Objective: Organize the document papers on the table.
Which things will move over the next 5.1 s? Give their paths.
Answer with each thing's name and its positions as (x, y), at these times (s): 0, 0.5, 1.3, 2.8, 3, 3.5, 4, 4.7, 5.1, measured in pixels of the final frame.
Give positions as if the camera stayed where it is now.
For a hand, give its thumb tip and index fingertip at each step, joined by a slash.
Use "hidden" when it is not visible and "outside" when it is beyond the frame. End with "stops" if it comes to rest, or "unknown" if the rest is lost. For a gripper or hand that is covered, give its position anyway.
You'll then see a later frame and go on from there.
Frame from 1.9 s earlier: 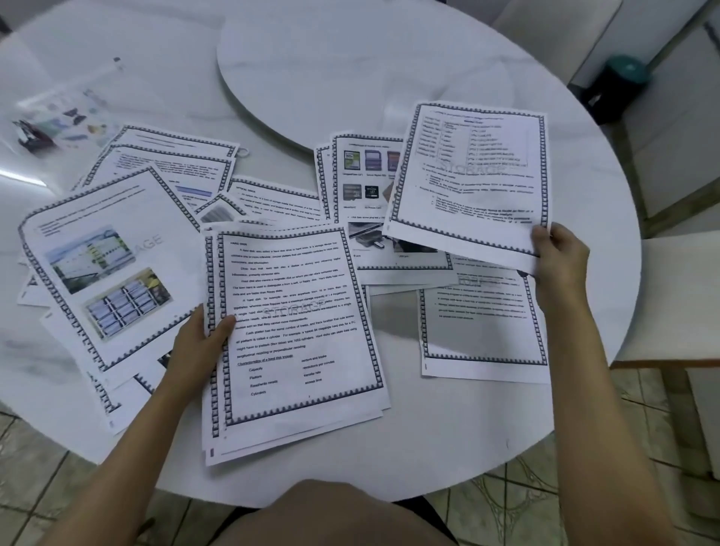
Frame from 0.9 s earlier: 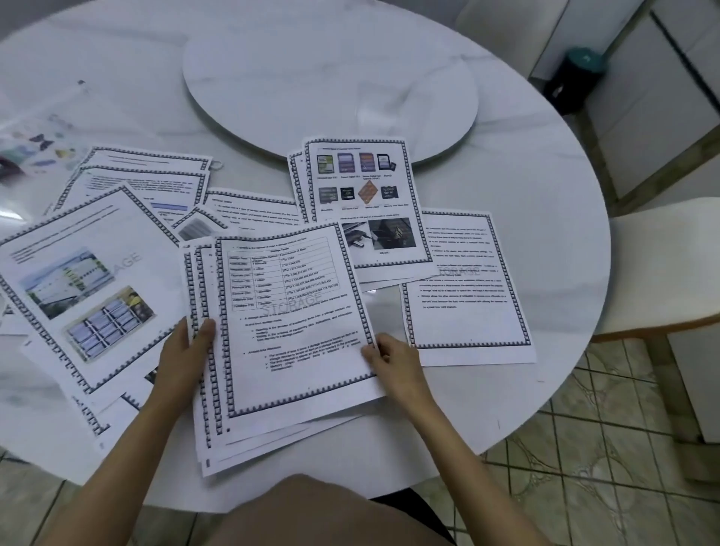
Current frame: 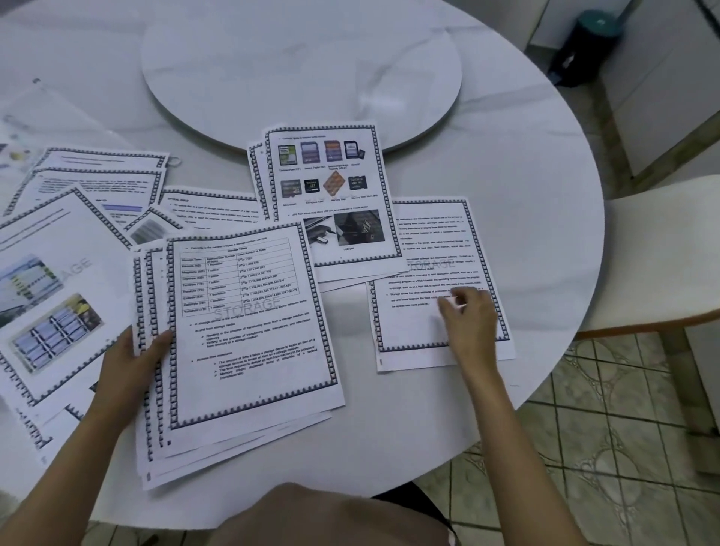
stack of printed pages: (238, 355) (238, 353) (242, 350) (209, 323) (187, 288) (179, 177) (278, 260) (308, 261) (317, 294)
sheet with bulleted storage text: (436, 278) (438, 277) (511, 222) (200, 307) (174, 284) (149, 172) (265, 264) (299, 267) (307, 322)
left hand: (169, 326)/(161, 316) (173, 327)/(166, 320) (170, 328)/(162, 319) (142, 312)/(142, 286) (83, 311)/(106, 279) (78, 229)/(44, 199) (206, 310)/(210, 298) (244, 325)/(239, 312) (240, 306)/(229, 299)
right hand: (442, 296)/(451, 290) (474, 296)/(521, 294) (580, 252)/(578, 251) (292, 306)/(308, 289) (259, 282)/(269, 279) (295, 195)/(277, 195) (322, 290)/(323, 276) (349, 313)/(353, 294) (369, 298)/(372, 290)

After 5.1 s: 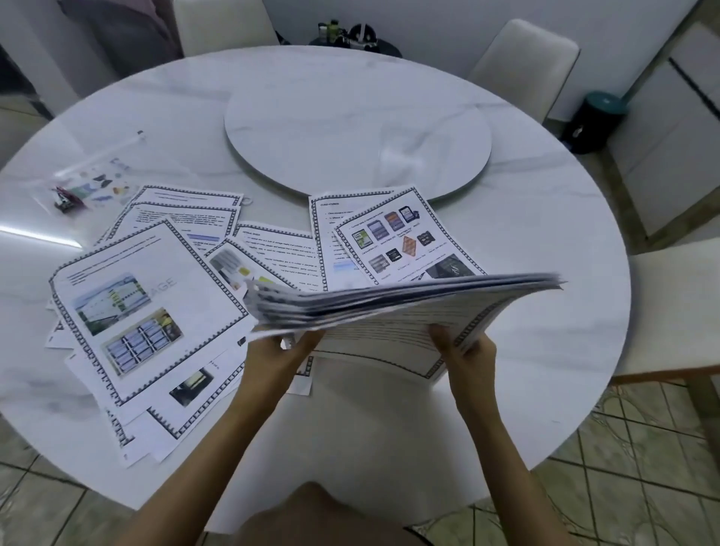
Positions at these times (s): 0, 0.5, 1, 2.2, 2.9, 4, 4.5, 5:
stack of printed pages: (388, 315) (438, 320) (490, 295) (469, 298) (397, 350) (417, 282) (421, 315) (382, 256)
sheet with bulleted storage text: (388, 335) (438, 320) (492, 293) (471, 296) (397, 346) (417, 282) (421, 312) (382, 254)
sheet with memory card pictures: (405, 248) (405, 248) (405, 248) (375, 289) hidden hidden hidden hidden
left hand: (323, 321)/(315, 314) (369, 310)/(377, 315) (370, 319)/(372, 311) (349, 310)/(349, 300) (354, 334)/(346, 323) (349, 319)/(344, 300) (364, 338)/(360, 316) (341, 267)/(331, 252)
right hand: (431, 322)/(434, 315) (489, 313)/(483, 308) (531, 285)/(520, 289) (521, 280)/(504, 277) (439, 325)/(436, 322) (468, 328)/(459, 317) (475, 325)/(466, 339) (433, 257)/(437, 268)

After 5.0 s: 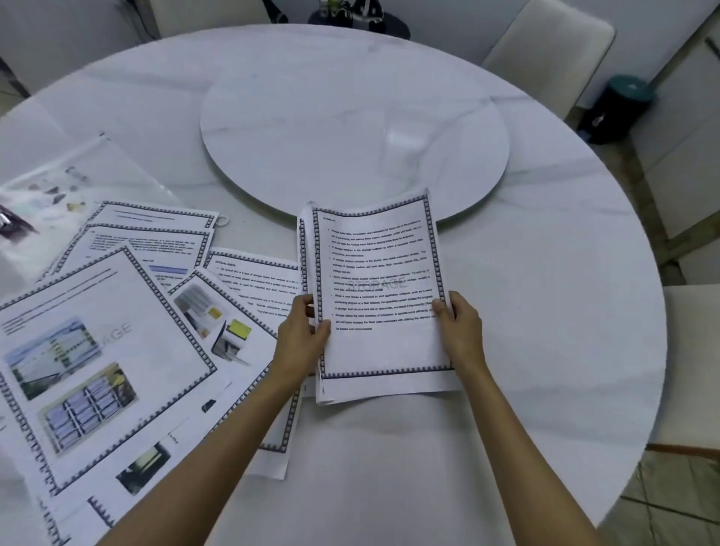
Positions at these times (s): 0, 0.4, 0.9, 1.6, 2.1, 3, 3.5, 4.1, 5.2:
stack of printed pages: (378, 293) (367, 281) (378, 287) (444, 320) (425, 415) (403, 410) stops
sheet with bulleted storage text: (378, 290) (367, 278) (378, 285) (444, 320) (425, 412) (406, 407) stops
sheet with two building photos: (84, 369) (84, 369) (84, 369) (84, 369) (84, 369) (84, 369) (84, 369) (80, 367) (124, 355)
left hand: (326, 315)/(316, 293) (320, 293)/(303, 278) (318, 276)/(320, 268) (363, 354)/(367, 334) (368, 436)/(354, 401) (143, 458)/(146, 438) outside outside outside
right hand: (437, 300)/(442, 317) (415, 285)/(427, 277) (429, 280)/(427, 283) (488, 371)/(483, 349) (489, 424)/(490, 414) (321, 379)/(311, 363) (179, 342)/(188, 323) (157, 337)/(170, 327) (179, 337)/(173, 333)

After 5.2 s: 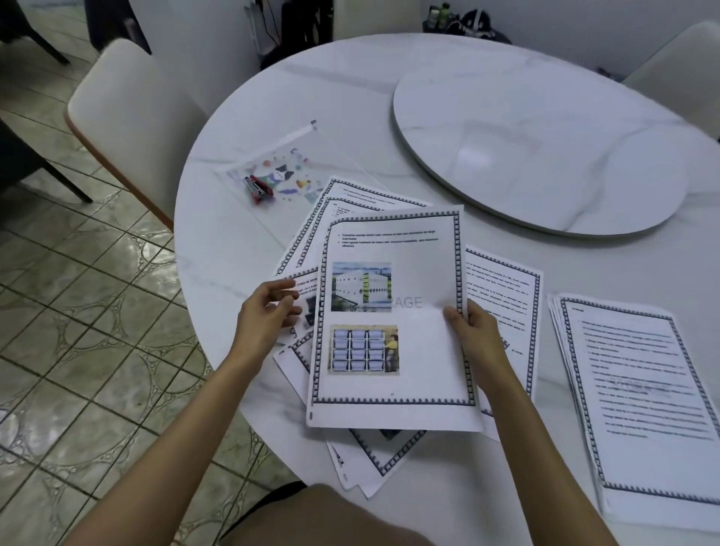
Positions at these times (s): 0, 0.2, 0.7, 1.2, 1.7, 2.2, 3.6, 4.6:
sheet with two building photos: (391, 315) (430, 319) (540, 344) (539, 353) (532, 358) (516, 348) (485, 321) (400, 449)
sheet with card reader and microfilm pictures: (388, 445) (388, 445) (391, 367) (404, 361) (398, 322) (371, 270) (381, 275) (409, 342)
left hand: (287, 295)/(293, 282) (313, 301)/(318, 289) (346, 332)/(337, 299) (346, 330)/(339, 308) (323, 291)/(325, 286) (270, 266)/(274, 255) (301, 264)/(310, 257) (360, 336)/(351, 313)
right hand: (447, 306)/(440, 302) (487, 313)/(480, 306) (602, 361)/(598, 347) (601, 373)/(597, 362) (591, 378)/(589, 364) (574, 368)/(573, 354) (520, 340)/(519, 334) (451, 345)/(449, 333)

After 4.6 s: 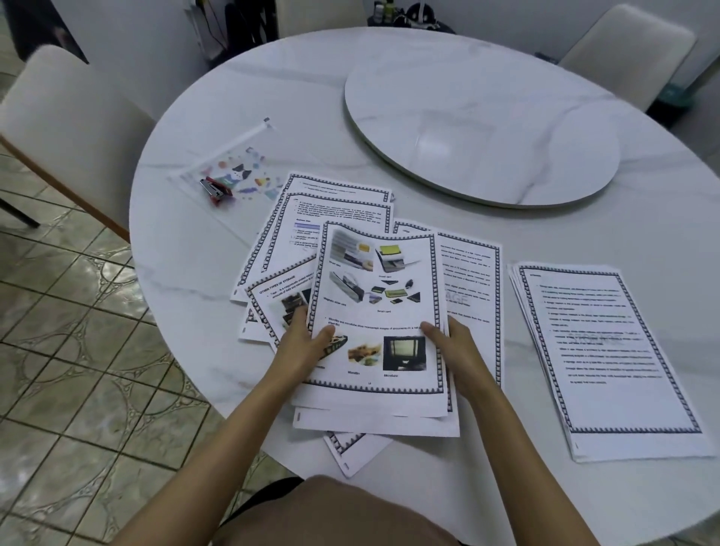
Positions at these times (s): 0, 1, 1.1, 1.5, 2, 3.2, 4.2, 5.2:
sheet with two building photos: (382, 426) (447, 400) (447, 401) (475, 394) (496, 353) (445, 99) hidden hidden
sheet with card reader and microfilm pictures: (375, 315) (454, 304) (457, 305) (477, 290) (522, 256) (446, 118) hidden hidden
sheet with cassette tape pictures: (295, 310) (361, 338) (361, 340) (368, 326) (291, 291) (440, 246) (503, 267) (557, 285)
left hand: (332, 322)/(322, 302) (313, 336)/(309, 321) (328, 341)/(315, 324) (324, 337)/(319, 325) (216, 307)/(217, 295) (363, 271)/(363, 262) (391, 335)/(391, 323) (343, 363)/(350, 353)
right hand: (421, 320)/(419, 309) (498, 320)/(497, 308) (498, 322)/(497, 310) (526, 305)/(520, 304) (563, 279)/(559, 277) (496, 276)/(497, 281) (556, 297)/(548, 305) (602, 312)/(591, 319)

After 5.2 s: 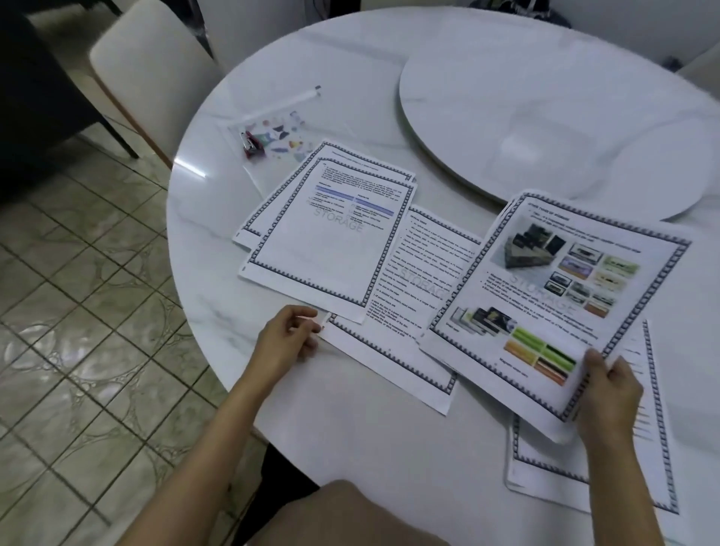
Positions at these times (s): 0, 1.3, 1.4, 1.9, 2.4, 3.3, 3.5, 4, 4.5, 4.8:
sheet with cassette tape pictures: (554, 306) (461, 305) (462, 307) (459, 301) (494, 292) hidden hidden hidden hidden hidden
sheet with blue table: (334, 234) (344, 237) (345, 237) (346, 233) (314, 116) (387, 327) (403, 271) (390, 258) (424, 289) (429, 327)
left hand: (306, 321)/(315, 314) (299, 192)/(300, 191) (302, 193)/(298, 189) (314, 198)/(316, 201) (253, 99)/(258, 109) (342, 278)/(352, 274) (343, 235)/(354, 229) (322, 254)/(329, 245) (349, 259)/(353, 255) (310, 238)/(318, 232)
right hand: (595, 348)/(583, 353) (483, 346)/(497, 342) (482, 347)/(494, 345) (480, 343)/(491, 339) (520, 335)/(522, 333) (460, 334)/(431, 330) (456, 302)/(446, 316) (428, 316)/(425, 307) (475, 329)/(468, 325) (474, 359)/(475, 350)

